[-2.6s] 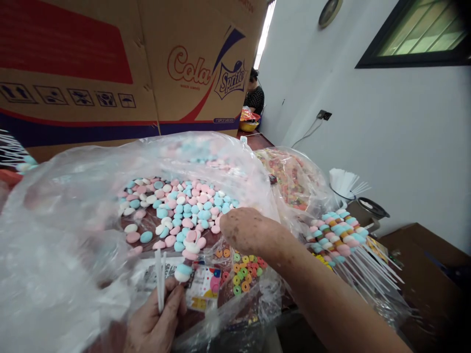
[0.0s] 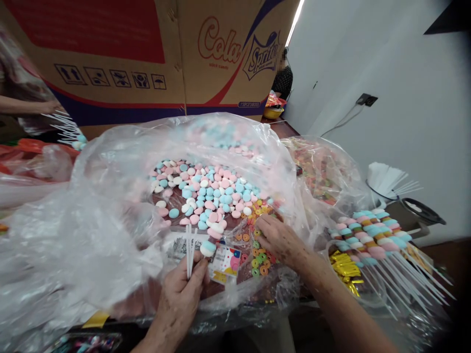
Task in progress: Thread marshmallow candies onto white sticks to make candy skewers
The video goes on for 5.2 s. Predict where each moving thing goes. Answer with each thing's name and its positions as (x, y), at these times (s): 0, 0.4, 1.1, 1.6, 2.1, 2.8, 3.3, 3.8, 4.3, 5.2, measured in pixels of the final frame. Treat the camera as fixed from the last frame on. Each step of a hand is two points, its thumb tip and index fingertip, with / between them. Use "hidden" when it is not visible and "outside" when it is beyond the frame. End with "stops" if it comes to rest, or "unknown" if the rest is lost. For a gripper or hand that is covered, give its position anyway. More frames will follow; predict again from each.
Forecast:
bunch of white sticks: (190, 251) (196, 255) (210, 262) (207, 256) (206, 257) (184, 251) (184, 250) (187, 250) (187, 251) (203, 254)
candy skewer on white stick: (211, 240) (215, 242) (223, 248) (221, 246) (222, 247) (207, 240) (207, 240) (208, 239) (208, 240) (219, 243)
yellow gummy ring: hidden (255, 229) (239, 223) (237, 223) (232, 231) (215, 222) (216, 221) (217, 221) (217, 222) (230, 227)
left hand: (209, 260)/(207, 274) (211, 261)/(209, 279) (214, 265)/(218, 280) (213, 263)/(210, 287) (212, 264)/(210, 286) (203, 258)/(204, 276) (203, 257)/(203, 277) (203, 258)/(203, 276) (204, 259)/(204, 277) (210, 262)/(209, 282)
right hand: (259, 234)/(257, 236) (256, 231)/(254, 234) (239, 224)/(237, 226) (242, 223)/(238, 219) (243, 233)/(228, 223) (238, 216)/(230, 214) (222, 226)/(219, 230) (234, 222)/(231, 225) (231, 220)/(224, 221) (239, 213)/(241, 210)

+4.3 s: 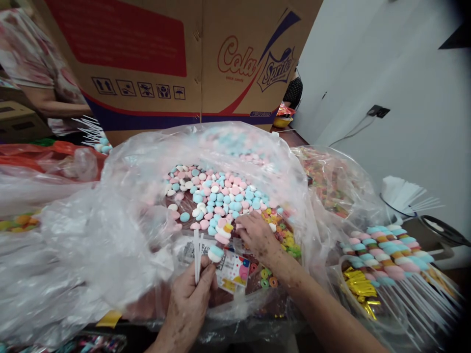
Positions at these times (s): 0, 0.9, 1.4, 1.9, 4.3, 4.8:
bunch of white sticks: (198, 256) (214, 260) (215, 259) (212, 260) hidden (219, 254)
candy skewer on white stick: (219, 246) (230, 250) (229, 250) (226, 250) hidden hidden
yellow gummy ring: (227, 228) (241, 235) (240, 234) (236, 237) hidden hidden
pink marshmallow: (252, 226) (251, 222) (246, 224) (238, 229) hidden hidden
left hand: (215, 265)/(214, 284) (221, 269)/(219, 290) stops
right hand: (241, 227)/(234, 228) (252, 221)/(253, 218) (246, 226)/(244, 215) (246, 234)/(234, 220) (233, 260)/(226, 267) (225, 261)/(222, 270)

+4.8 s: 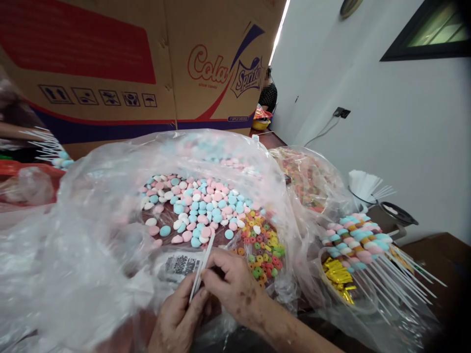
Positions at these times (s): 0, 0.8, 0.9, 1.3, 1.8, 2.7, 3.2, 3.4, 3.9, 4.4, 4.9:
bunch of white sticks: (202, 268) (192, 271) (191, 269) (190, 267) (190, 268) (191, 267) (192, 271) (192, 271) (204, 267) stops
left hand: (211, 284)/(211, 289) (206, 280)/(208, 297) (206, 280)/(208, 289) (206, 281)/(205, 279) (206, 279)/(207, 284) (204, 278)/(207, 298) (204, 279)/(207, 294) (206, 278)/(209, 292) (207, 280)/(213, 284) (208, 279)/(208, 301) (204, 280)/(208, 297)
right hand: (208, 274)/(205, 284) (243, 229)/(238, 228) (230, 237)/(228, 237) (248, 224)/(242, 229) (235, 231)/(234, 239) (229, 229)/(220, 228) (228, 236)/(222, 240) (229, 234)/(223, 235) (232, 226)/(228, 221) (228, 231)/(223, 221) (224, 242)/(214, 234)

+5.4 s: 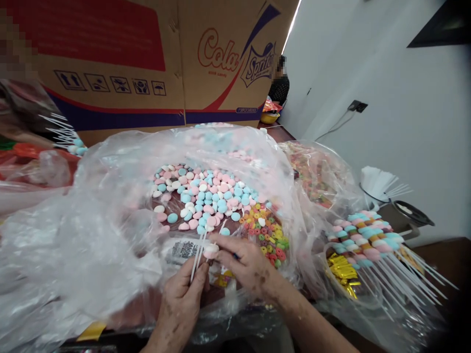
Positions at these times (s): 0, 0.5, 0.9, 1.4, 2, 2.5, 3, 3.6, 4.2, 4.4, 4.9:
bunch of white sticks: (199, 255) (199, 257) (200, 257) (200, 258) (222, 271) (221, 270) (210, 258) (209, 257) (209, 255) (208, 256) (213, 263)
white skewer stick: (210, 253) (214, 246) (214, 247) (216, 248) (228, 253) (227, 252) (222, 250) (222, 249) (221, 249) (221, 250) (226, 251)
pink and white marshmallow: (211, 251) (212, 250) (213, 250) (214, 250) (225, 258) (224, 257) (220, 253) (219, 252) (219, 253) (218, 254) (222, 256)
left hand: (207, 265)/(208, 277) (207, 266)/(207, 285) (208, 265)/(211, 280) (211, 265)/(211, 281) (216, 273)/(226, 269) (216, 271)/(224, 272) (214, 268)/(216, 282) (213, 267)/(217, 271) (212, 268)/(213, 281) (213, 268)/(213, 285) (217, 271)/(221, 274)
right hand: (218, 249)/(206, 240) (260, 230)/(257, 235) (256, 229)/(254, 235) (255, 231)/(247, 233) (245, 229)/(244, 222) (247, 229)/(245, 225) (262, 226)/(258, 229) (243, 241)/(239, 249) (267, 228)/(267, 234) (268, 229)/(263, 234) (251, 228)/(254, 228)

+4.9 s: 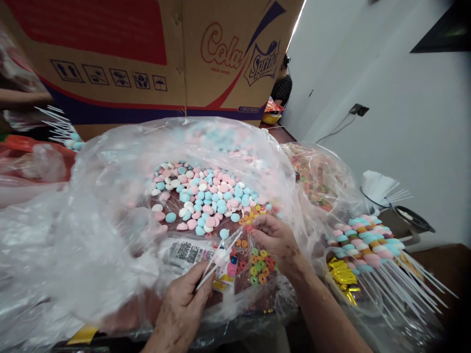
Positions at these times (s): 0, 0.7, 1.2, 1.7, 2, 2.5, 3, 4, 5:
bunch of white sticks: (211, 265) (216, 270) (201, 258) (193, 257) (195, 257) (197, 259) (208, 256) (202, 257) (202, 257)
white skewer stick: (224, 253) (224, 255) (215, 252) (210, 247) (211, 247) (214, 248) (221, 250) (216, 248) (215, 249)
pink and white marshmallow: (221, 258) (222, 258) (212, 256) (207, 252) (208, 252) (211, 252) (217, 254) (213, 253) (212, 255)
red gummy ring: (249, 228) (239, 241) (218, 245) (213, 240) (214, 240) (217, 241) (224, 246) (218, 243) (216, 247)
blue marshmallow: hidden hidden hidden hidden hidden (228, 226) (237, 220) (228, 223) (220, 238)
left hand: (215, 273)/(219, 276) (214, 273)/(222, 273) (208, 268)/(207, 292) (203, 265)/(204, 289) (204, 265)/(203, 291) (207, 266)/(206, 290) (211, 269)/(218, 265) (207, 266)/(206, 293) (209, 267)/(207, 290)
right hand: (251, 229)/(254, 230) (243, 238)/(238, 237) (239, 234)/(231, 228) (238, 222)/(230, 219) (229, 234)/(221, 233) (230, 230)/(222, 226) (239, 222)/(235, 213) (230, 229)/(222, 217) (271, 228)/(270, 234)

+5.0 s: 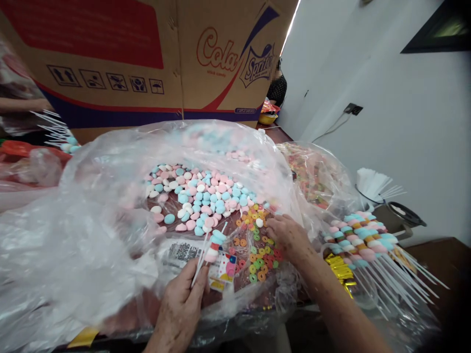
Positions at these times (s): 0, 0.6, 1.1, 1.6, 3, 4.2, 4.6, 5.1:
bunch of white sticks: (201, 257) (201, 256) (201, 260) (211, 263) (209, 260) (204, 258) (201, 257) (194, 264)
white skewer stick: (214, 248) (215, 247) (215, 248) (223, 253) (221, 256) (217, 253) (215, 251) (213, 249)
red gummy ring: (215, 246) (215, 246) (216, 247) (224, 252) (222, 255) (217, 252) (216, 250) (214, 249)
blue marshmallow: (219, 237) (219, 238) (220, 238) (228, 243) (226, 247) (222, 243) (220, 242) (217, 239)
green gummy ring: hidden hidden hidden (253, 230) (234, 239) (229, 235) (226, 233) (223, 232)
left hand: (208, 266)/(207, 289) (209, 266)/(207, 290) (209, 267)/(210, 286) (214, 273)/(220, 269) (213, 272)/(212, 293) (210, 268)/(210, 293) (210, 267)/(211, 282) (208, 266)/(208, 284)
right hand: (269, 227)/(268, 233) (261, 232)/(264, 240) (262, 236)/(259, 242) (252, 234)/(249, 227) (250, 234)/(242, 223) (245, 204)/(240, 205) (241, 224)/(233, 222) (237, 225)/(232, 226)

